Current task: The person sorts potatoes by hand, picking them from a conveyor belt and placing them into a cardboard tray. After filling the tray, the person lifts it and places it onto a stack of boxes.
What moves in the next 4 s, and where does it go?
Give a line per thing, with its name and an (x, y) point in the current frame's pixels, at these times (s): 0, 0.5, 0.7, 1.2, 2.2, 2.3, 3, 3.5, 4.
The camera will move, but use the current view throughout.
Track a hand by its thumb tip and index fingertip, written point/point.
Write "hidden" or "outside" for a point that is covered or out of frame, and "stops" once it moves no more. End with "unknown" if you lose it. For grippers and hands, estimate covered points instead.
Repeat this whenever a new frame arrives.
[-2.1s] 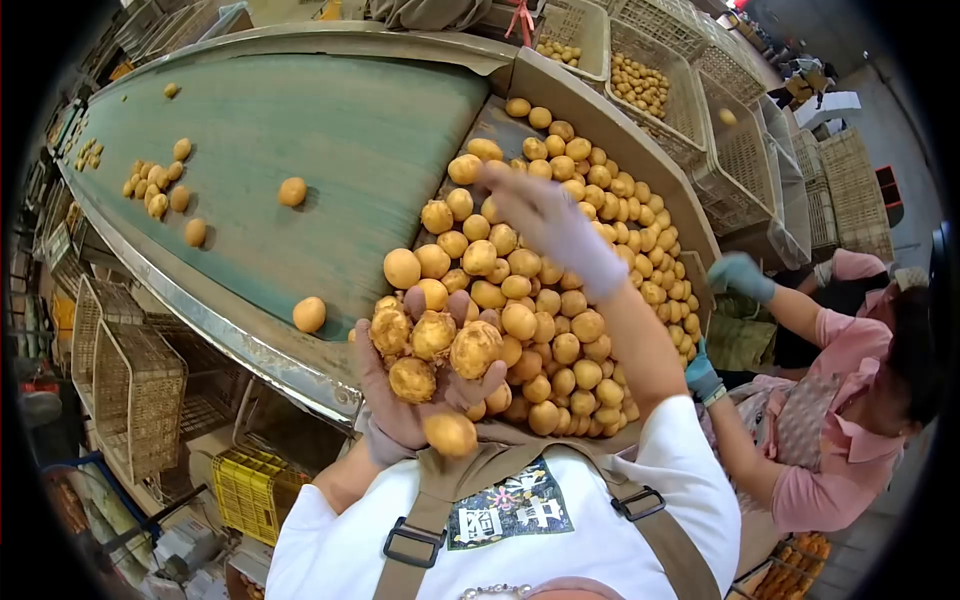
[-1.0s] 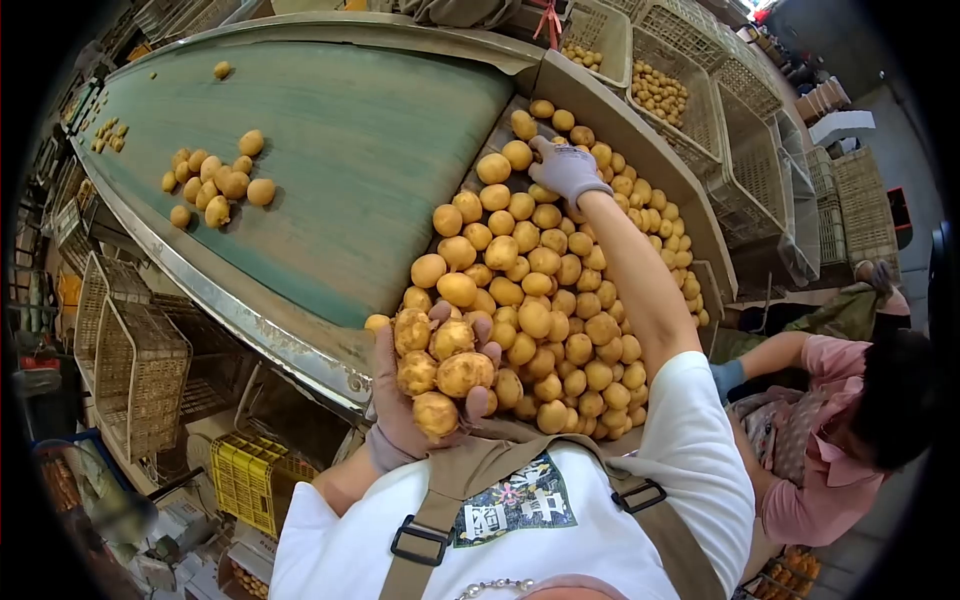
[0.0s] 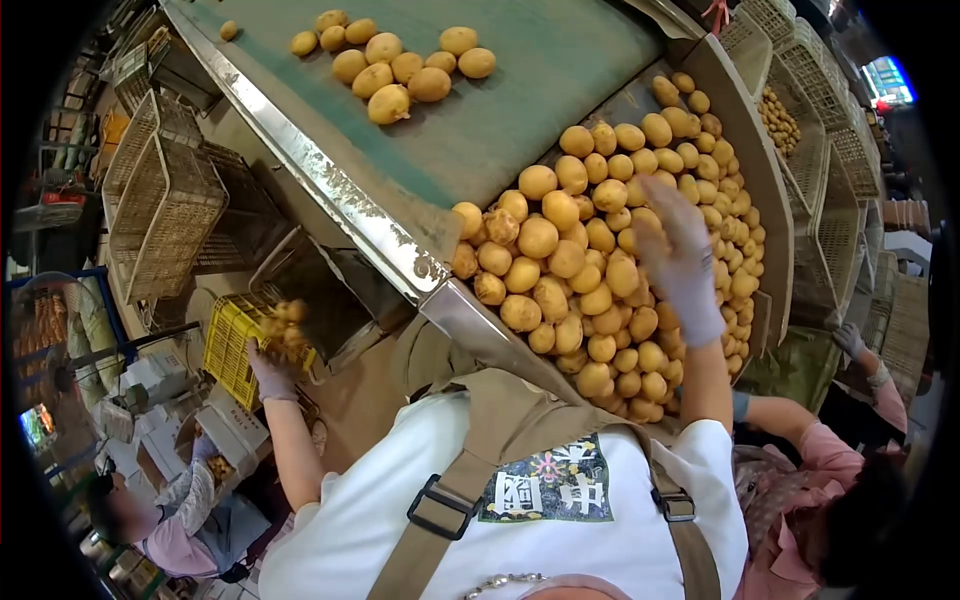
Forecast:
handful of blemished potatoes: hidden hidden hidden hidden (545, 294) (521, 293) (441, 398) (392, 342) (512, 311)
left hand: (251, 329)/(263, 318) (457, 264)/(482, 235) (500, 305)/(519, 279) (507, 320)/(500, 286) (530, 319)/(548, 278) (481, 321)/(536, 249) (457, 369)/(492, 295) (348, 310)/(429, 277) (472, 250)/(553, 252)
right hand: (636, 223)/(642, 182) (506, 234)/(488, 214) (510, 217)/(517, 215) (682, 282)/(712, 244) (661, 278)/(677, 248) (596, 303)/(597, 269) (533, 363)/(536, 315) (500, 286)/(504, 271) (672, 284)/(682, 262)

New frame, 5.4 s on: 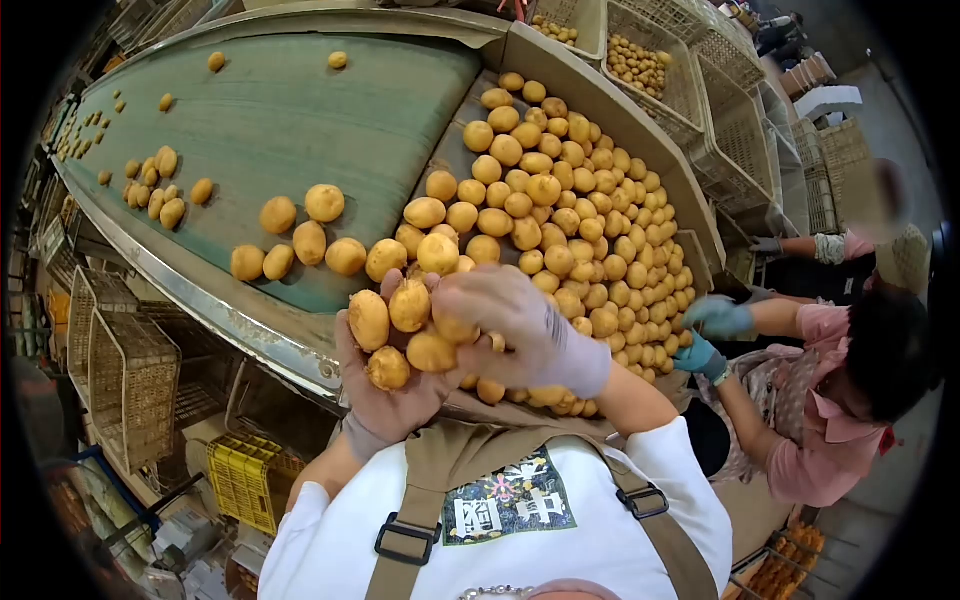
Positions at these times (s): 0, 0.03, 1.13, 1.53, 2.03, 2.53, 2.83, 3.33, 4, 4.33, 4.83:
handful of blemished potatoes: (402, 330) (404, 330) (429, 333) (387, 364) (285, 453) hidden hidden hidden hidden hidden hidden
handful of blemished potatoes: hidden hidden hidden hidden hidden hidden hidden hidden (633, 303) (561, 340) (541, 362)
left hand: (342, 309)/(392, 270) (344, 309)/(395, 271) (365, 308)/(414, 274) (332, 337)/(397, 308) (260, 475)/(267, 450) (264, 377)/(237, 329) (536, 370)/(569, 337) (540, 380)/(560, 339) (548, 300)/(564, 298) (543, 301)/(561, 301) (550, 328)/(561, 312)
right hand: (479, 320)/(453, 278) (480, 332)/(450, 297) (562, 199)/(565, 142) (437, 398)/(397, 338) (439, 355)/(411, 322) (584, 342)/(587, 318) (610, 340)/(619, 321) (638, 295)/(644, 282) (621, 320)/(641, 287) (579, 358)/(591, 314) (644, 361)/(650, 344)

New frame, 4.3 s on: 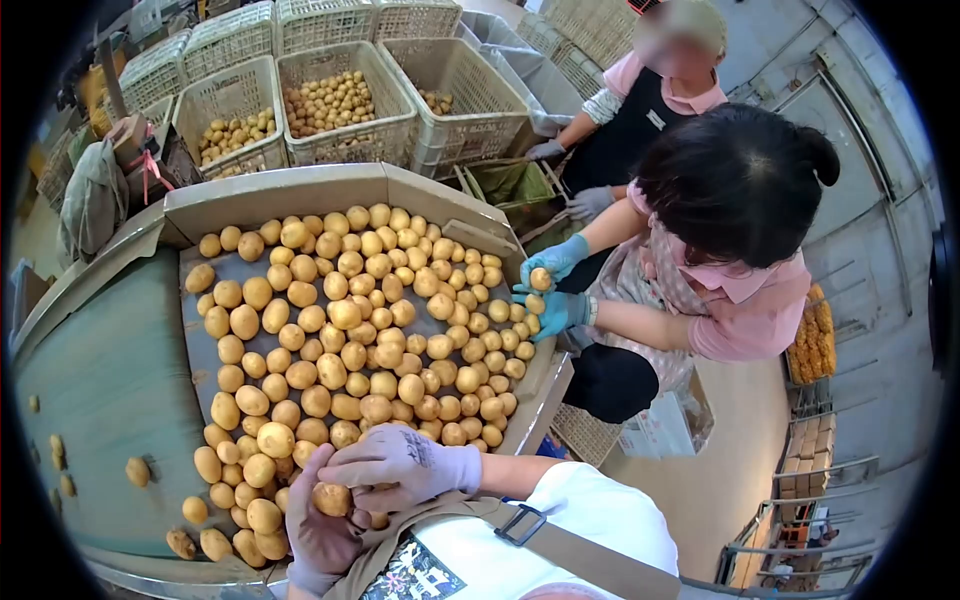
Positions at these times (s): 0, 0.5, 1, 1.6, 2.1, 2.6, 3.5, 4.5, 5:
handful of blemished potatoes: (333, 496) (343, 516) (368, 514) (386, 526) (368, 523) (359, 521) (353, 526) (345, 533) (343, 536)
yellow potato: hidden hidden (437, 373) (402, 459) hidden hidden hidden hidden hidden
left hand: (295, 475)/(322, 447) (323, 486)/(330, 456) (343, 477)/(355, 456) (379, 478)/(392, 450) (354, 482)/(375, 453) (335, 479)/(359, 450) (332, 481)/(354, 453) (319, 489)/(348, 459) (314, 494)/(343, 462)
right hand: (360, 499)/(322, 473) (466, 407)/(459, 387) (436, 391)/(434, 355) (412, 481)/(400, 436) (397, 363)/(402, 341) (376, 312)/(380, 309) (344, 311)/(335, 287) (340, 262)/(334, 246) (345, 266)/(348, 246)

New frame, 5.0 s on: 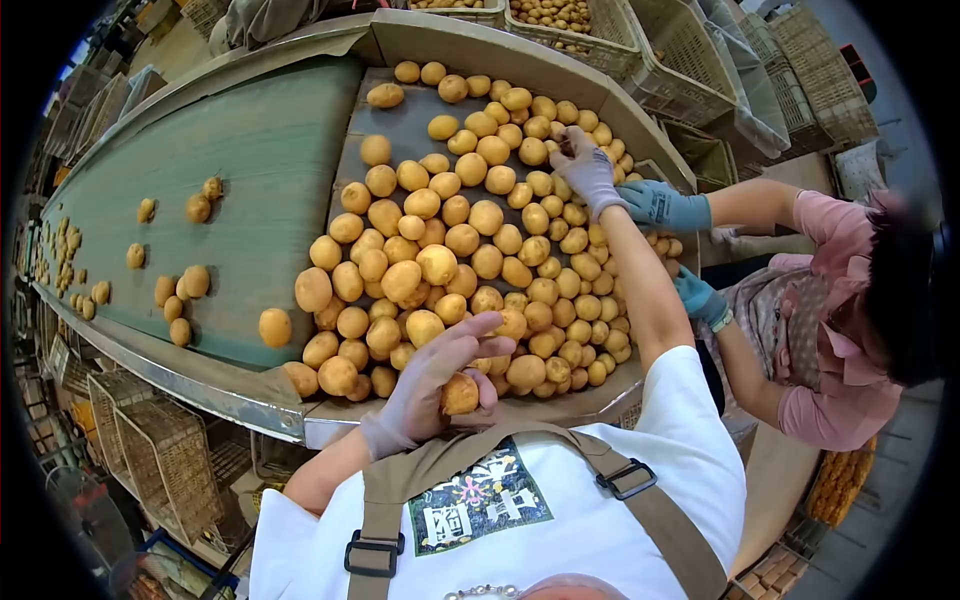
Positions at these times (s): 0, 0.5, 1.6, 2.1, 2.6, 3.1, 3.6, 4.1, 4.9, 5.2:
handful of blemished potatoes: (459, 394) (458, 390) (458, 400) (456, 398) (456, 402) (421, 364) (375, 368) (396, 377) (385, 356) (375, 354)
small yellow potato: hidden hidden (590, 288) (796, 171) hidden hidden hidden hidden hidden hidden
left hand: (461, 339)/(496, 321) (461, 337)/(492, 320) (465, 344)/(498, 327) (461, 347)/(495, 326) (460, 348)/(488, 322) (392, 316)/(441, 308) (344, 327)/(389, 311) (354, 334)/(406, 330) (321, 332)/(370, 301) (317, 328)/(360, 298)
right hand: (551, 151)/(559, 135) (656, 71)/(660, 66) (589, 296)/(587, 280) (746, 213)/(780, 189) (586, 259)/(595, 230) (533, 346)/(521, 316) (516, 311)/(515, 283) (432, 299)/(406, 256) (487, 205)/(488, 185) (472, 219)/(468, 193)

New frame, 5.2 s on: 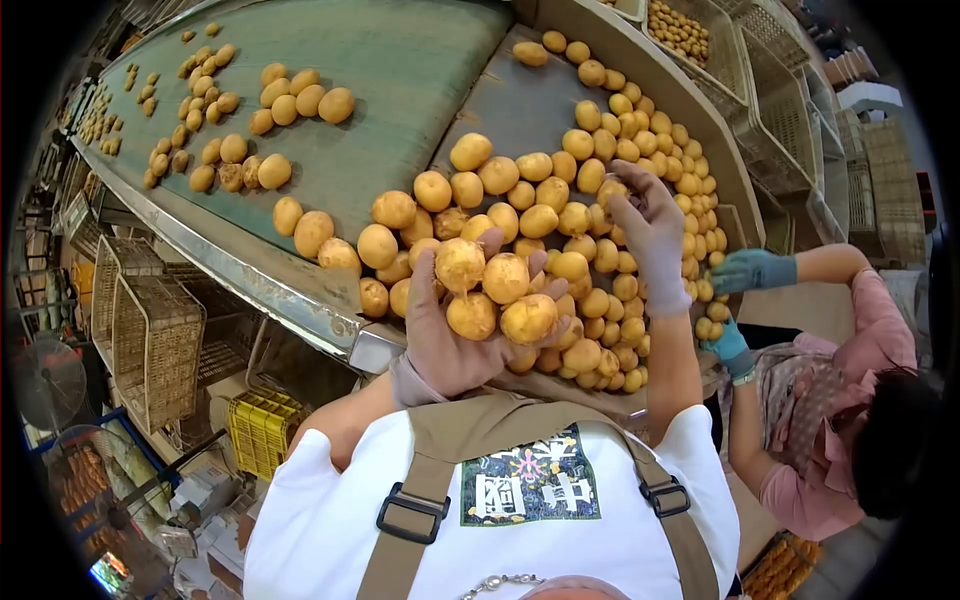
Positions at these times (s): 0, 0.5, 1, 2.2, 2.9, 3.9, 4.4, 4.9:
handful of blemished potatoes: (490, 294) (494, 304) (500, 311) (488, 314) (494, 317) (484, 313) (483, 315) (426, 330)
small yellow potato: (614, 195) (746, 293) hidden hidden hidden hidden hidden hidden
small yellow potatoes: hidden hidden hidden hidden (651, 164) (853, 140) hidden hidden
left hand: (429, 245)/(497, 229) (431, 254)/(504, 235) (446, 264)/(513, 249) (422, 269)/(492, 250) (426, 263)/(502, 251) (410, 262)/(488, 244) (413, 268)/(489, 249) (342, 278)/(413, 254)
right hand: (612, 197)/(611, 170) (707, 277)/(743, 234) (633, 217)/(631, 204) (777, 146)/(777, 130) (641, 166)/(647, 152) (817, 92)/(846, 82) (574, 146)/(568, 129) (641, 131)/(641, 100)

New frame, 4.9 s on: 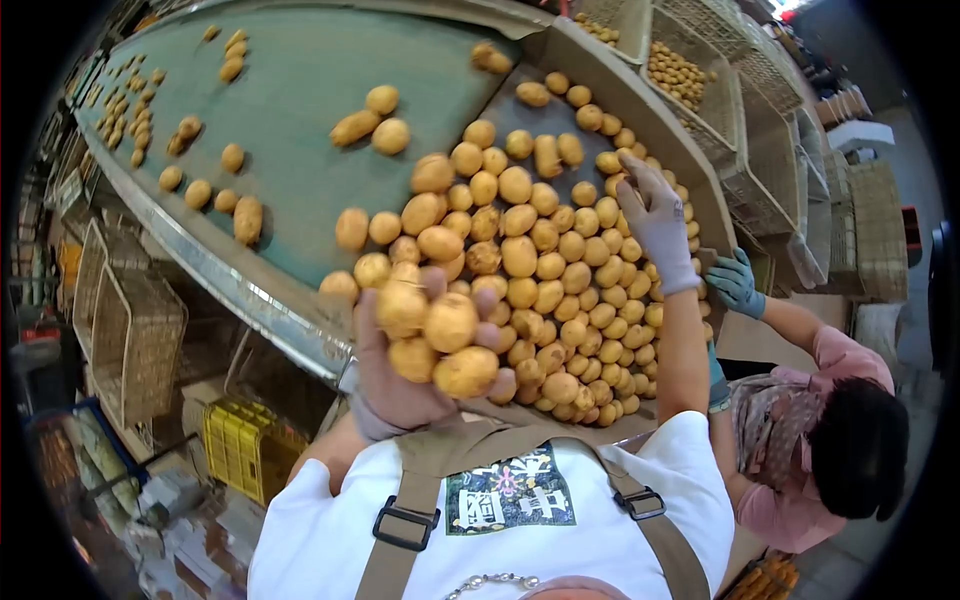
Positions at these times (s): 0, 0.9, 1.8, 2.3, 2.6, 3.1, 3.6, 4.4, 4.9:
pair of rough potatoes: hidden hidden (409, 339) (303, 291) (300, 287) (308, 290) (286, 297) (358, 321) (330, 336)
large round potato: hidden hidden (465, 168) (351, 148) hidden hidden hidden hidden hidden
large oval potato: hidden hidden (286, 116) (286, 116) (286, 116) (406, 223) hidden hidden hidden
left hand: (365, 290)/(432, 274) (295, 318)/(332, 273) (375, 309)/(409, 268) (316, 306)/(285, 250) (311, 302)/(284, 242) (318, 302)/(292, 243) (283, 300)/(260, 246) (326, 287)/(370, 261) (302, 304)/(346, 275)
right hand: (622, 185)/(624, 158) (486, 275)/(495, 211) (489, 221)/(457, 180) (333, 193)/(301, 71) outside (426, 245)/(421, 202) outside (437, 259)/(418, 239) (448, 272)/(438, 242)

